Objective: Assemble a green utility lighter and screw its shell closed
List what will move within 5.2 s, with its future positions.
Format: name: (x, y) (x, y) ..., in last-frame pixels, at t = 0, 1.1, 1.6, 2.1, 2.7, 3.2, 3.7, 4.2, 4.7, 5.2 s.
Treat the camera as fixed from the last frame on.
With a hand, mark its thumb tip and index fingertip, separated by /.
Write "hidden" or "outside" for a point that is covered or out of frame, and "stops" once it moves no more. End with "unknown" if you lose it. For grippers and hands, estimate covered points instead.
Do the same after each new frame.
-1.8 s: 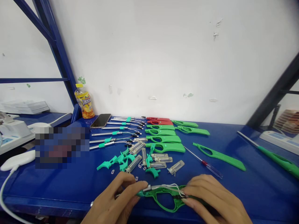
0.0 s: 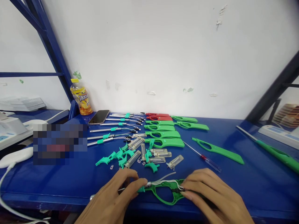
metal nozzle tube with teal collar and wires: (139, 187) (140, 185) (140, 184) (140, 184) (140, 183) (141, 182) stops
teal plastic trigger: (152, 166) (152, 166) (152, 166) (152, 166) (152, 166) (153, 166) (167, 185) (172, 187) stops
left hand: (119, 192)/(146, 180) (126, 191)/(148, 178) (119, 189)/(151, 178) (129, 188)/(149, 180) (137, 185)/(149, 182) (144, 162)/(150, 165) (151, 175)/(163, 181) (155, 179)/(169, 182) (157, 178)/(170, 182) (151, 177)/(171, 179)

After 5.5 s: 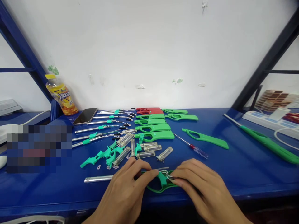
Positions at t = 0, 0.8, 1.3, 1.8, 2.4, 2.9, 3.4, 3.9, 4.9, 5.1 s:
left hand: (139, 173)/(159, 171) (141, 172)/(159, 170) (144, 172)/(159, 170) (144, 169)/(159, 171) (145, 172)/(160, 172) (157, 179)/(162, 173) (156, 180)/(161, 173) (156, 180)/(163, 177) (125, 180)/(146, 156) (140, 178)/(149, 166)
right hand: (176, 179)/(172, 181) (176, 178)/(172, 179) (177, 177)/(172, 178) (179, 176)/(173, 176) (175, 181)/(170, 181) (175, 182)/(171, 184) (175, 183)/(171, 184) (174, 185)/(172, 186) (179, 178)/(171, 171) (176, 181)/(169, 169)

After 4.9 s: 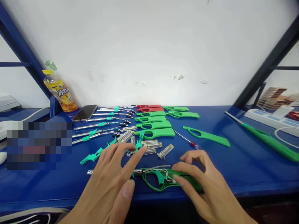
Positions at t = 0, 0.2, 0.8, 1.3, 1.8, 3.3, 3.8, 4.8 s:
metal nozzle tube with teal collar and wires: (132, 172) (131, 172) (131, 172) (131, 172) (126, 176) stops
clear plastic fuel tank: (166, 151) (166, 151) (166, 151) (166, 151) (166, 151) (165, 151) (164, 153) (156, 138)
left hand: (125, 177)/(147, 154) (140, 176)/(150, 163) (147, 175)/(156, 173) (145, 173)/(155, 170) (134, 211)/(134, 140) (124, 152)/(127, 159) (118, 153)/(127, 160) (135, 139)/(139, 142)
right hand: (179, 175)/(172, 168) (176, 178)/(169, 166) (173, 183)/(167, 173) (173, 183)/(168, 174) (178, 178)/(170, 165) (172, 150)/(163, 151) (170, 154)/(167, 153) (161, 141)/(152, 137)

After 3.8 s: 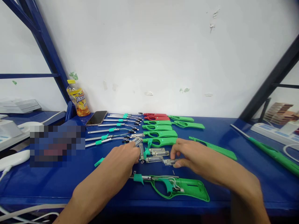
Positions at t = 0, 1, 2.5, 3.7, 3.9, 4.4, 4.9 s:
clear plastic fuel tank: (172, 162) (165, 146) (164, 145) (168, 144) (168, 144) (171, 147) (170, 148)
small metal valve lever: hidden hidden (157, 143) (161, 144) (161, 144) (164, 149) (163, 151)
left hand: (128, 158)/(136, 166) (146, 145)/(151, 148) (154, 139)/(158, 144) (163, 141)/(162, 144) (162, 140)/(161, 142) (163, 144)/(165, 152) (164, 144)/(163, 154)
right hand: (177, 163)/(175, 162) (169, 149)/(161, 144) (165, 148)/(159, 150) (169, 140)/(174, 155) (167, 142)/(178, 156) (170, 141)/(177, 157) (170, 141)/(174, 156)

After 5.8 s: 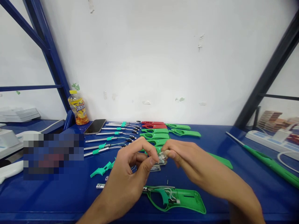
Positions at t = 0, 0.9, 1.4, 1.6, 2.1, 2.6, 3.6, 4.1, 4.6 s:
clear plastic fuel tank: (164, 157) (168, 162) (169, 165) (170, 169) (171, 169) (170, 153) (171, 155) (171, 154) (175, 160)
small metal valve lever: (157, 161) (163, 161) (164, 164) (166, 167) (166, 167) (165, 158) hidden hidden hidden
left hand: (161, 153)/(156, 165) (168, 162)/(166, 160) (171, 166)/(167, 165) (171, 170)/(165, 166) (173, 170)/(165, 167) (166, 159)/(165, 161) (169, 156)/(170, 162) (166, 154)/(163, 155) (165, 163)/(168, 165)
right hand: (164, 151)/(169, 166) (168, 155)/(171, 171) (169, 158)/(179, 177) (168, 161)/(179, 179) (168, 160)/(179, 179) (170, 147)/(173, 161) (170, 156)/(171, 171) (171, 154)/(174, 170) (172, 155)/(179, 165)

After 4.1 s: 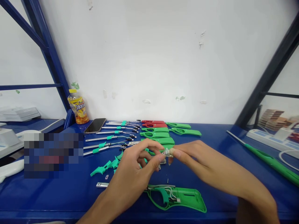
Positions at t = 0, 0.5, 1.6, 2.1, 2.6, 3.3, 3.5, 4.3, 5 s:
clear plastic fuel tank: (171, 152) (175, 159) (180, 179) (180, 176) stops
left hand: (166, 153)/(163, 153) (165, 162)/(168, 164) (168, 178)/(176, 182) (167, 177)/(175, 182) (166, 176)/(174, 182) (168, 177)/(173, 185) (169, 177)/(174, 186) (168, 178)/(173, 187) (163, 175)/(170, 185)
right hand: (171, 153)/(174, 169) (172, 154)/(179, 164) (178, 178)/(184, 184) (177, 176)/(183, 181) (175, 176)/(182, 182) (176, 180)/(185, 184) (177, 178)/(185, 183) (177, 178)/(183, 182) (177, 176)/(183, 180)

